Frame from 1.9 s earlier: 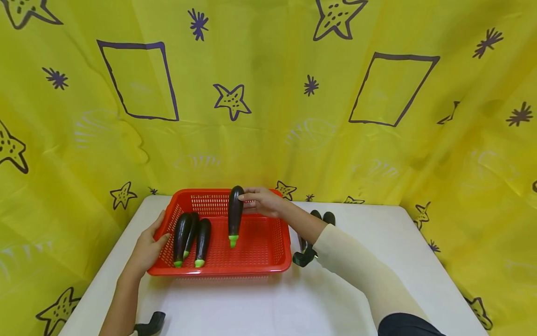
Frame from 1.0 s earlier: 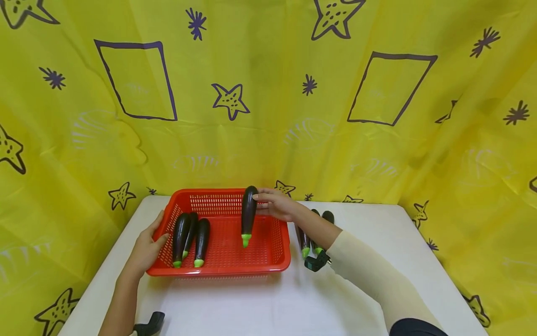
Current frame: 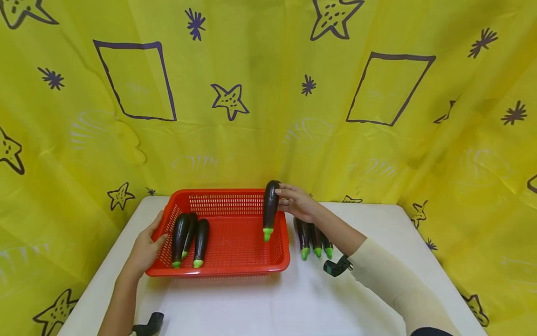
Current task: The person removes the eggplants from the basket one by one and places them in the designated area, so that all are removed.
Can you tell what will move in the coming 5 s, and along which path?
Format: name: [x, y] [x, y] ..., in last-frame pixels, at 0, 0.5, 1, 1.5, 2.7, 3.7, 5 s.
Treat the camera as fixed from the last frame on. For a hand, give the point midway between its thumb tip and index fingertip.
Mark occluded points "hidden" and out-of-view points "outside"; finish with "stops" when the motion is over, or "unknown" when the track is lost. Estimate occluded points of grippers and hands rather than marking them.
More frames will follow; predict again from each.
dark purple eggplant with green stem: [270, 209] [284, 210] [295, 211] [309, 214] [338, 225] [339, 233] [340, 235]
right hand: [278, 192] [293, 193] [304, 196] [317, 199] [345, 210] [348, 217] [348, 220]

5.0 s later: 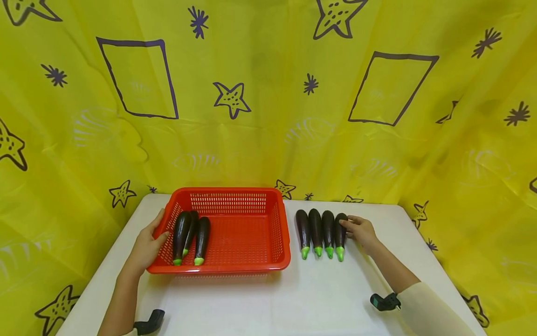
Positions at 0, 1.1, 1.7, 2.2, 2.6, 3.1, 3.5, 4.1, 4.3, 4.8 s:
right hand: [349, 220] [349, 221] [350, 220] [350, 212] [345, 209] [328, 208] [318, 205] [297, 202] [291, 201] [276, 199]

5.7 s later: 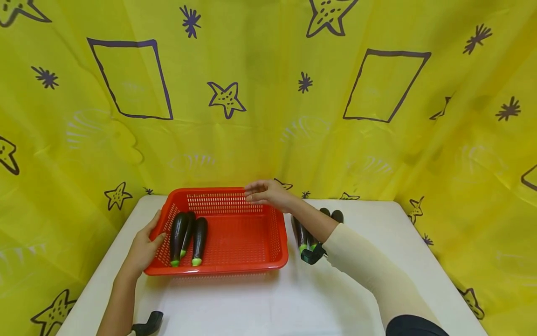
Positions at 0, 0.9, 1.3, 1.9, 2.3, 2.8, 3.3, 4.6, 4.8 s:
right hand: [251, 194] [233, 194] [230, 196] [221, 202] [217, 206] [212, 215] [212, 219] [213, 225] [212, 223]

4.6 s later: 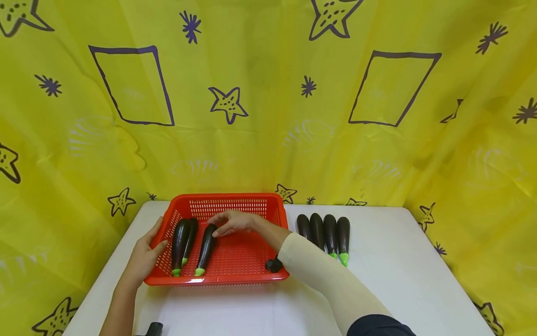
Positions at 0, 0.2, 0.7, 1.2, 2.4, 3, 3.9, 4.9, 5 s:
dark purple eggplant with green stem: [206, 247] [207, 247] [206, 245] [207, 242] [214, 238] [210, 239] [210, 241] [216, 225] [217, 226]
right hand: [215, 231] [214, 230] [214, 232] [214, 230] [214, 224] [215, 223] [214, 226] [220, 213] [221, 214]

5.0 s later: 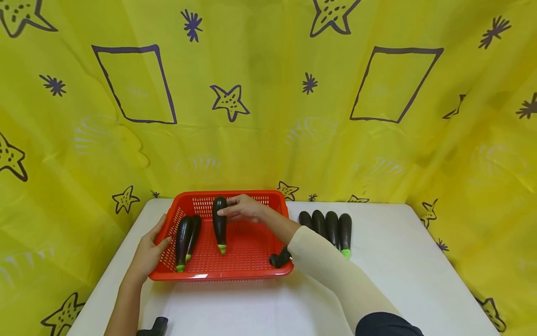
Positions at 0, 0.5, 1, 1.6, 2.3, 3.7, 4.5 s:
dark purple eggplant with green stem: [220, 223] [222, 224] [228, 222] [243, 219] [254, 217] [300, 217] [323, 223]
right hand: [223, 211] [226, 209] [233, 206] [247, 203] [259, 202] [304, 203] [330, 206]

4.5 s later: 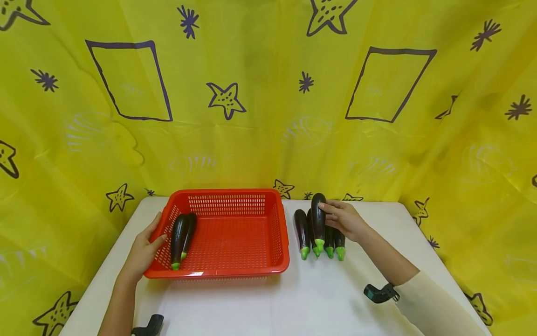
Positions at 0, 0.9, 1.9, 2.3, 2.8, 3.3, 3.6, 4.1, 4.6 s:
dark purple eggplant with green stem: [318, 221] [347, 222] [354, 232] stops
right hand: [326, 204] [356, 202] [362, 214] [361, 216] [360, 216] [360, 217] [359, 217] [361, 217] [363, 214]

